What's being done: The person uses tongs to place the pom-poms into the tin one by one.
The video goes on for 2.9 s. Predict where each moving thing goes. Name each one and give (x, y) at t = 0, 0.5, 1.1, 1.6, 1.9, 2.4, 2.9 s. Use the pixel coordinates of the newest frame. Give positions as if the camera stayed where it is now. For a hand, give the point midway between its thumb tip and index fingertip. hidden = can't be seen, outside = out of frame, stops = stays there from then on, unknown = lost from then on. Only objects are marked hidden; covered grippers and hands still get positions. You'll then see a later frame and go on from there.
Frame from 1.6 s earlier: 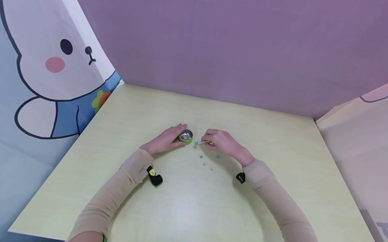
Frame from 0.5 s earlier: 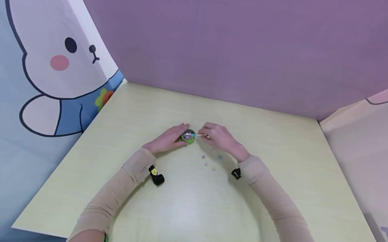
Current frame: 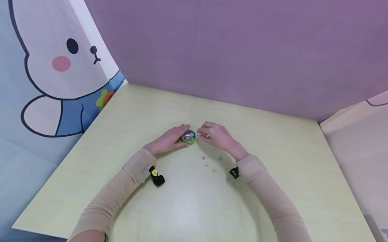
small metal tongs: (201, 134) (200, 134) (200, 134) (200, 135) (201, 135) (204, 135) (212, 137)
right hand: (198, 135) (197, 134) (197, 134) (197, 134) (199, 135) (202, 135) (210, 137)

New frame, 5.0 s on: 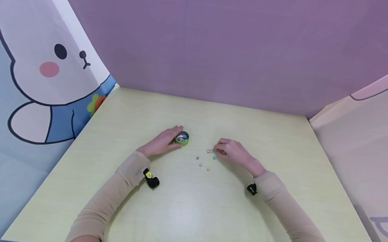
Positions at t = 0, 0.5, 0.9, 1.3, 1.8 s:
small metal tongs: (216, 151) (216, 150) (215, 148) (211, 144) (204, 141)
pink pom-pom: (209, 151) (209, 150) (207, 148) (202, 145) (196, 142)
right hand: (215, 151) (215, 151) (213, 149) (209, 145) (203, 142)

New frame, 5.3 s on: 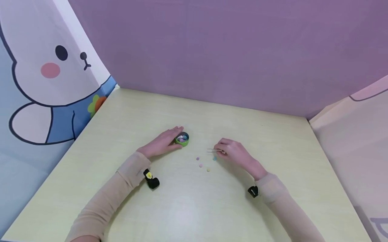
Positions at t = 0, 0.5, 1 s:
small metal tongs: (216, 150) (223, 156) (224, 158)
right hand: (215, 151) (222, 156) (223, 159)

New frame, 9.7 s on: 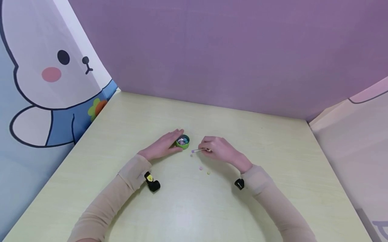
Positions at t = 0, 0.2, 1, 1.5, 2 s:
small metal tongs: (202, 149) (201, 149) (197, 141) (195, 139) (194, 138)
purple pom-pom: (193, 151) (192, 150) (187, 141) stops
right hand: (200, 151) (198, 150) (195, 142) (193, 139) (191, 139)

